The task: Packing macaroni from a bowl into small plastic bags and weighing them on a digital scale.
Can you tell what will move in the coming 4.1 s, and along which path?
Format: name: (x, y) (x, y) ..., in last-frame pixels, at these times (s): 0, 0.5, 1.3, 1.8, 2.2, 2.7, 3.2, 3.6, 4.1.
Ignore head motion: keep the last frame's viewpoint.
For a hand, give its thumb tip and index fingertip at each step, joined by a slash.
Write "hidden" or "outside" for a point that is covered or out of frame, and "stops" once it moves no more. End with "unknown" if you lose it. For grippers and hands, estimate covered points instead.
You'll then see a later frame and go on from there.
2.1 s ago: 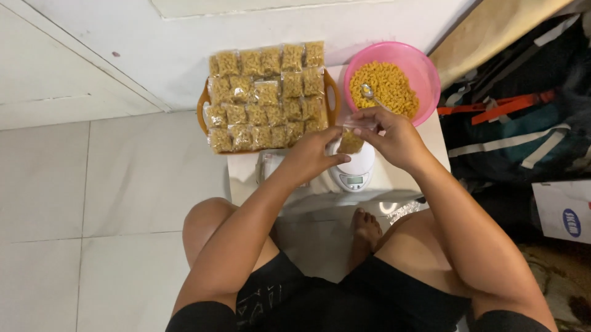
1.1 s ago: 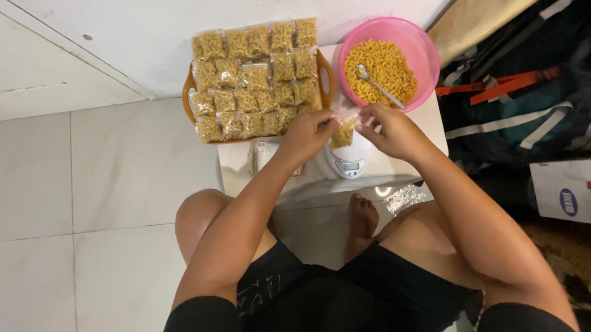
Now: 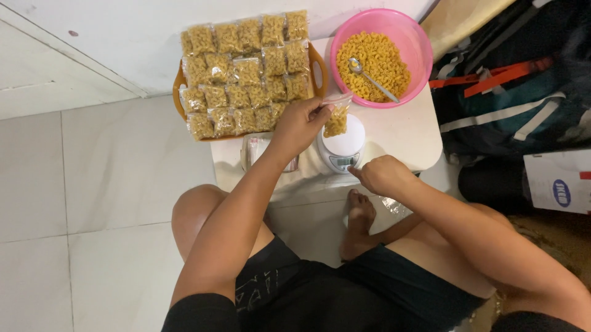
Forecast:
small clear bag of macaroni: (336, 118) (347, 134) (345, 136) (344, 134) (344, 134) (344, 134) (343, 127) (330, 104) (311, 114)
left hand: (328, 107)/(328, 113) (345, 123)/(348, 125) (334, 125)/(339, 123) (330, 119)/(331, 106) (331, 121)/(331, 106) (332, 126)/(338, 110) (340, 120)/(350, 104) (327, 108)/(328, 91) (301, 100)/(304, 101)
right hand: (369, 177)/(356, 170) (357, 130)/(357, 120) (354, 127)/(349, 121) (356, 110)/(351, 104) (358, 110)/(353, 105) (357, 110)/(352, 105) (351, 126)/(349, 110) (324, 111)/(323, 93) (318, 103)/(320, 97)

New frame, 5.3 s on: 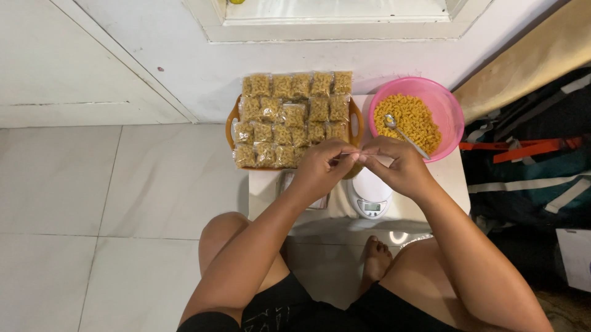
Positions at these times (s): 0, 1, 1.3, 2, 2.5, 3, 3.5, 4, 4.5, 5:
small clear bag of macaroni: (354, 162) (358, 150) (359, 147) (362, 157) (363, 160) (359, 167) (362, 169) (364, 167) (366, 166) (365, 162)
left hand: (357, 153)/(360, 149) (367, 165)/(360, 150) (367, 165)/(358, 155) (368, 169)/(363, 143) (368, 167)/(360, 144) (349, 146)/(355, 154) (352, 150)/(354, 154) (339, 141)/(351, 149) (359, 153)/(357, 144) (357, 150)/(355, 145)
right hand: (358, 160)/(356, 155) (361, 164)/(368, 127) (363, 163)/(370, 125) (382, 143)/(380, 130) (378, 144)/(374, 144) (375, 144)/(374, 148) (376, 147)/(373, 154) (380, 146)/(380, 159) (381, 144)/(378, 155) (370, 172)/(367, 144)

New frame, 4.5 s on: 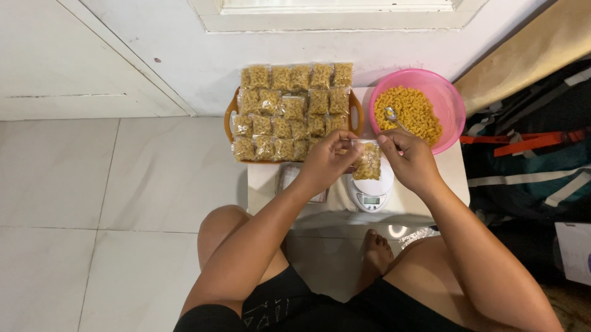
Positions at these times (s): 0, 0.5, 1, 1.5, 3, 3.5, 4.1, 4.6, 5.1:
small clear bag of macaroni: (367, 160) (365, 156) (356, 127) (297, 105) stops
left hand: (359, 147)/(358, 137) (357, 144)/(355, 138) (355, 143)/(350, 109) (302, 110)/(296, 91) (290, 96)/(287, 86) (312, 147)/(317, 137) (310, 192)/(321, 176) (319, 172)/(319, 169) (310, 191)/(316, 180)
right hand: (382, 137)/(378, 149) (370, 166)/(367, 137) (384, 145)/(385, 116) (373, 155)/(375, 125) (374, 151)/(373, 127) (395, 151)/(394, 128) (401, 151)/(402, 128) (392, 160)/(390, 138) (386, 167)/(383, 146)

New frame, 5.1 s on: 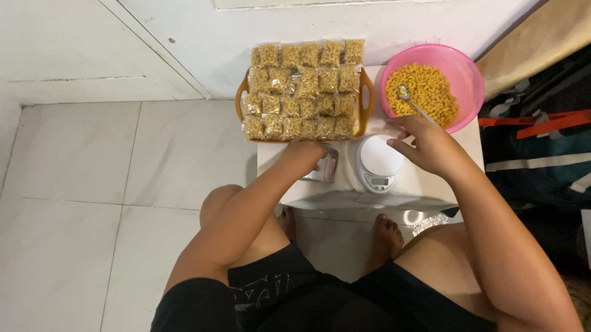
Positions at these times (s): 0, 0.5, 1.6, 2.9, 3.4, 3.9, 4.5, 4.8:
small clear zip bag: hidden hidden (375, 127) (366, 127) (367, 138) (344, 105) stops
long metal spoon: (418, 108) (418, 108) (418, 108) (418, 108) (418, 108) (418, 105) (423, 96) (430, 92)
left hand: (318, 170)/(324, 160) (320, 165)/(319, 160) (378, 151)/(377, 104) (370, 153)/(372, 107) (370, 152)/(376, 123) (357, 116)/(349, 87) stops
right hand: (393, 143)/(390, 123) (393, 143)/(392, 121) (376, 137)/(380, 137) (374, 146)/(374, 141) (366, 149)/(372, 150) (425, 108)/(433, 99) (431, 102)/(432, 100) (442, 99)/(442, 96)

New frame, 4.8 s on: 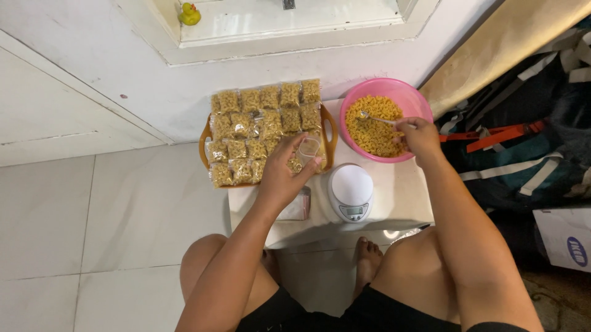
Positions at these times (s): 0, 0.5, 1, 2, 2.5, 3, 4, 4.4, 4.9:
long metal spoon: (386, 121) (392, 121) (393, 118) (378, 117) (389, 121) (389, 121) (393, 106) (364, 132) (392, 116)
right hand: (398, 126)/(397, 123) (413, 117)/(409, 117) (417, 116)/(410, 116) (416, 117)/(403, 115) (408, 115)/(401, 118) (413, 117)/(404, 119) (426, 103)/(413, 104) (396, 129)/(384, 127) (414, 110)/(405, 112)

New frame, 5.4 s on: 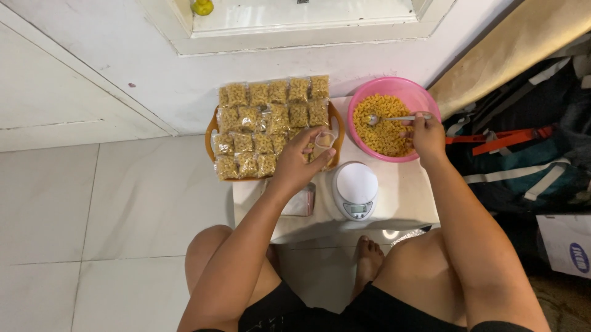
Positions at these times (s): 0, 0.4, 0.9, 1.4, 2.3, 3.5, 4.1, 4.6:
long metal spoon: (398, 118) (398, 118) (397, 106) (386, 114) (397, 120) (392, 111) (398, 115) (396, 122)
right hand: (419, 114)/(408, 116) (424, 116)/(413, 117) (434, 104)/(419, 103) (420, 112)/(407, 112) (418, 116)/(408, 117) (429, 107)/(415, 107) (421, 110)/(412, 112) (415, 117)/(407, 119)

